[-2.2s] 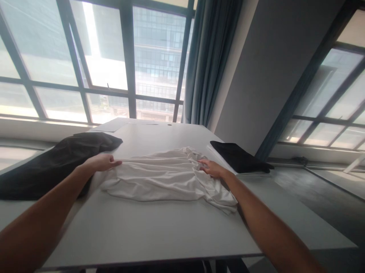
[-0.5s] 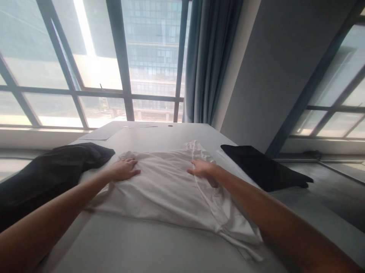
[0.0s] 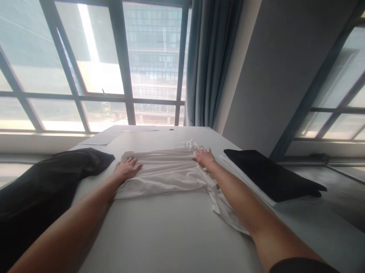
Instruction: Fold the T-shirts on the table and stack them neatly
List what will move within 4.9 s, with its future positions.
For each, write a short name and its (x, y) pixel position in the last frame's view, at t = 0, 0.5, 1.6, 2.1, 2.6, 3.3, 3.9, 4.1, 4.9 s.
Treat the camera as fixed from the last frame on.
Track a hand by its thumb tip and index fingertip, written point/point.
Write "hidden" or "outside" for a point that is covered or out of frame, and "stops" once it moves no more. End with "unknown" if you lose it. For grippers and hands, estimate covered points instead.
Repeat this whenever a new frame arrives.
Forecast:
white T-shirt: (167, 172) (167, 177) (170, 192) (168, 193) (170, 196) (171, 192) (172, 194) (173, 193) (154, 198)
left hand: (141, 165)/(136, 159) (118, 202)/(115, 191) (102, 195)/(100, 195) (96, 215)/(98, 198) (97, 212)/(90, 204) (112, 225)/(114, 193) (104, 226)/(109, 198) (103, 202)/(103, 191) (192, 228)/(191, 217)
right hand: (193, 158)/(195, 152) (224, 194)/(224, 183) (249, 205)/(242, 199) (232, 217)/(235, 209) (242, 205)/(241, 201) (250, 192)/(244, 188) (248, 178)/(246, 179) (233, 186)/(231, 186) (221, 208)/(217, 206)

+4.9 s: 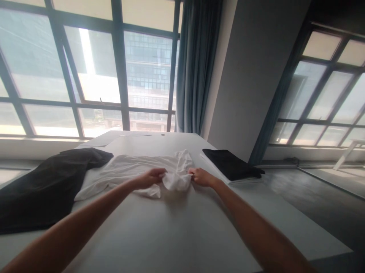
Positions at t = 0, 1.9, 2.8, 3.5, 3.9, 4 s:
white T-shirt: (145, 171) (160, 161) (158, 165) (154, 166) (160, 172) (160, 171)
left hand: (166, 180)/(167, 179) (137, 169)/(135, 166) (111, 190)/(114, 183) (98, 187)/(97, 188) unknown
right hand: (190, 180)/(188, 180) (178, 164)/(180, 158) (212, 185)/(200, 178) (204, 180)/(206, 181) (204, 162)/(207, 169) (204, 163)/(207, 169)

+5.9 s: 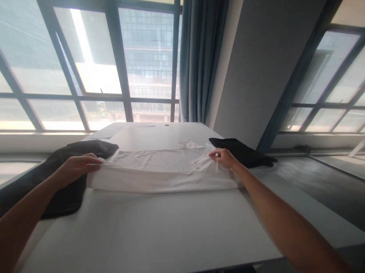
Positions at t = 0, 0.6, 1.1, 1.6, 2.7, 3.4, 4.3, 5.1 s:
white T-shirt: (163, 171) (160, 170) (162, 169) (161, 170) (165, 174) (165, 173) (163, 173) (154, 167)
left hand: (100, 165)/(102, 165) (108, 170)/(108, 168) (114, 167)/(113, 166) (115, 163)/(118, 161) unknown
right hand: (211, 157)/(209, 157) (208, 159)/(207, 153) (207, 155)/(205, 154) (201, 155)/(203, 157) (217, 163)/(213, 156) (224, 166)/(218, 161) (202, 167)/(202, 160) unknown

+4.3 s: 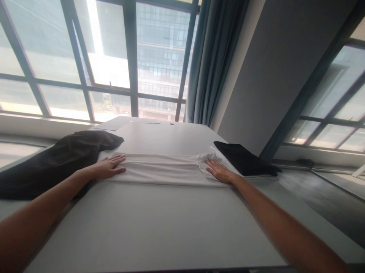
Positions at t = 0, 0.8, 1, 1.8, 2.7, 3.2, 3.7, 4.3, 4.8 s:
white T-shirt: (167, 170) (158, 163) (155, 160) (159, 156) (183, 164) (184, 158) (184, 164) (180, 169) (180, 170)
left hand: (125, 169)/(125, 158) (125, 171)/(125, 156) (127, 171)/(130, 158) (137, 174)/(143, 165) (172, 178)/(172, 180) (172, 181)/(172, 171) (169, 183)/(168, 185) (169, 173)/(164, 164) (170, 162)/(166, 158)

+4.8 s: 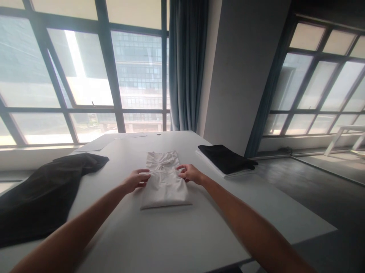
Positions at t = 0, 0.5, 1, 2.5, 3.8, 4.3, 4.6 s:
white T-shirt: (165, 180) (166, 178) (165, 180) (164, 184) (161, 189) stops
left hand: (153, 175)/(150, 171) (150, 177)/(142, 173) (153, 165)/(150, 162) (153, 177)/(148, 178) (156, 178)/(156, 174) (148, 161)/(146, 159) (146, 157)/(146, 157)
right hand: (176, 176)/(177, 170) (181, 177)/(181, 170) (179, 166)/(177, 163) (177, 178)/(178, 172) (166, 175)/(166, 169) (166, 161)/(168, 156) (167, 159)/(166, 158)

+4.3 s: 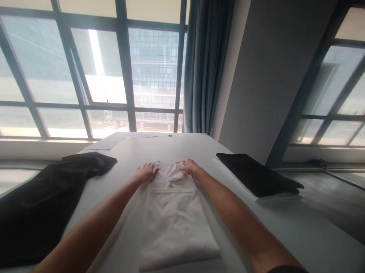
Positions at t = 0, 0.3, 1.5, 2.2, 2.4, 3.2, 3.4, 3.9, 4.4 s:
white T-shirt: (174, 209) (175, 206) (173, 194) (172, 198) (172, 198) (170, 180) stops
left hand: (158, 169)/(156, 166) (156, 164)/(156, 164) (162, 167)/(162, 163) (148, 226)/(155, 218) (151, 211)/(155, 212) (169, 173)/(170, 170) (171, 175)/(170, 170) (160, 173)/(154, 167) (159, 183)/(156, 174)
right hand: (179, 171)/(181, 164) (180, 168)/(179, 166) (177, 168)/(177, 164) (196, 206)/(188, 204) (194, 200)/(189, 201) (173, 172)/(173, 166) (170, 174)/(171, 168) (178, 172)/(185, 166) (181, 181)/(186, 180)

